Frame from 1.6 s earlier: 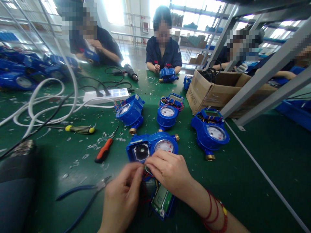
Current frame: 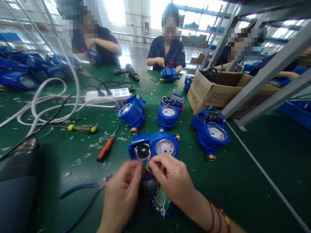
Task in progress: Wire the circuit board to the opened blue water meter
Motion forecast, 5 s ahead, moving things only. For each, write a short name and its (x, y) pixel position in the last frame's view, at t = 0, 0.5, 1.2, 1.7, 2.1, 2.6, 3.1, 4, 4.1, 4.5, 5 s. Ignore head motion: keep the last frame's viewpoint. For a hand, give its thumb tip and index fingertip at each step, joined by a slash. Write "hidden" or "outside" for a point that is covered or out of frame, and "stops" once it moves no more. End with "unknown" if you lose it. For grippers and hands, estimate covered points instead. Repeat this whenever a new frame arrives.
green LCD circuit board in blue holder with wires: (163, 200) (163, 200) (173, 208) (172, 207) (169, 205) (166, 205) (165, 203) (173, 200) (173, 199) (174, 200) (169, 203)
left hand: (143, 167)/(142, 167) (132, 163)/(131, 171) (128, 169)/(126, 164) (165, 189)/(169, 187) (165, 186)/(166, 177) (165, 184)/(165, 182) (164, 185)/(166, 176) (165, 184)/(165, 183) (165, 184)/(165, 182) (165, 183)/(166, 183) (161, 180)/(159, 180)
right hand: (153, 165)/(151, 168) (166, 211)/(176, 172) (171, 224)/(178, 185) (163, 231)/(180, 187) (161, 231)/(178, 187) (172, 181)/(170, 174) (167, 173)/(170, 174) (173, 170)/(174, 173) (173, 169)/(174, 172) (173, 172)/(174, 173) (166, 184)/(164, 176)

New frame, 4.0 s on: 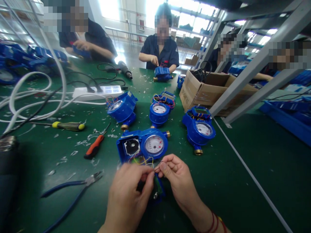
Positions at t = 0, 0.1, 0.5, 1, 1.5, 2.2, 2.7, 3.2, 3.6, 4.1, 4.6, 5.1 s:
green LCD circuit board in blue holder with wires: (156, 187) (156, 186) (157, 187) (153, 191) (151, 190) (161, 186) (166, 185) (165, 180) (163, 175) (164, 174) (163, 172) (159, 173)
left hand: (152, 176)/(152, 176) (152, 176)/(152, 175) (153, 176)/(153, 176) (148, 173)/(147, 174) (127, 166)/(133, 170) (126, 189)/(134, 193) (155, 194)/(149, 196) (153, 193)/(145, 211) (145, 182)/(144, 197) (150, 184)/(144, 173) (148, 177)/(146, 172) (136, 170)/(139, 166)
right hand: (160, 163)/(162, 165) (160, 162)/(162, 165) (159, 164)/(161, 166) (153, 176)/(152, 170) (157, 170)/(155, 168) (164, 165)/(162, 164) (166, 163)/(165, 163) (174, 160)/(165, 159) (159, 210)/(164, 153) (162, 206)/(166, 154) (160, 199)/(165, 155) (159, 192)/(165, 157)

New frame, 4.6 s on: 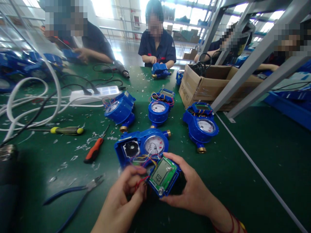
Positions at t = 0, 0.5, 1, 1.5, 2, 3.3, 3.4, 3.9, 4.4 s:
left hand: (149, 181)/(146, 175) (135, 174)/(139, 169) (138, 184)/(135, 174) (132, 187)/(132, 172) (137, 195)/(134, 180) (136, 180)/(131, 199) (136, 179)/(133, 201) (134, 177)/(138, 195) (137, 181)/(140, 184)
right hand: (163, 203)/(165, 156) (162, 195)/(166, 158) (161, 198)/(164, 161) (171, 200)/(165, 156) (173, 197)/(168, 151) (167, 202)/(166, 153) (168, 203)/(165, 154) (168, 202)/(165, 154) (169, 198)/(166, 152)

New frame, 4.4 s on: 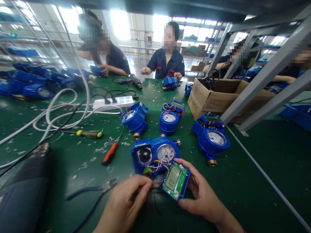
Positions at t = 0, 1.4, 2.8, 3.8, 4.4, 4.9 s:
left hand: (151, 187)/(153, 190) (150, 186)/(152, 190) (150, 186)/(151, 177) (154, 191)/(155, 192) (154, 191)/(158, 195) (151, 190)/(150, 196)

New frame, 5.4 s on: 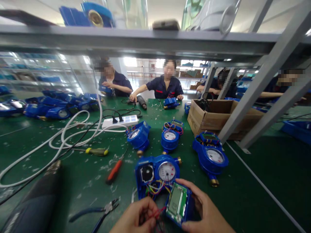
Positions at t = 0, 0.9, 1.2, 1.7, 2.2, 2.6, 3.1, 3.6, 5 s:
green LCD circuit board in blue holder with wires: (178, 203) (179, 199) (179, 200) (180, 209) (179, 208) (179, 208) stops
left hand: (165, 224)/(156, 222) (157, 212)/(157, 216) (159, 212)/(158, 217) (164, 219)/(164, 213) (168, 226)/(161, 201) (166, 232)/(164, 212) (163, 231)/(163, 218) (163, 227)/(163, 213) (161, 216)/(162, 221)
right hand: (185, 232)/(177, 182) (185, 222)/(181, 179) (185, 223)/(181, 179) outside/(185, 189) outside/(174, 225) (178, 229)/(171, 222) (176, 231)/(169, 221) (184, 223)/(177, 221) (169, 216)/(167, 221)

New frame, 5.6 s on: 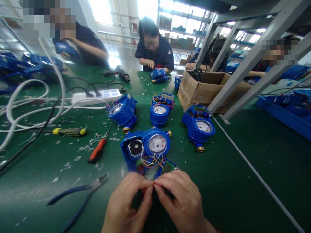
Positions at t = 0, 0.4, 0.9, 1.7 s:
left hand: (151, 190)/(153, 193) (152, 191)/(154, 194) (150, 182)/(151, 187) (147, 188)/(149, 191)
right hand: (159, 184)/(156, 185) (162, 184)/(155, 187) (165, 178)/(161, 185) (162, 182)/(157, 185)

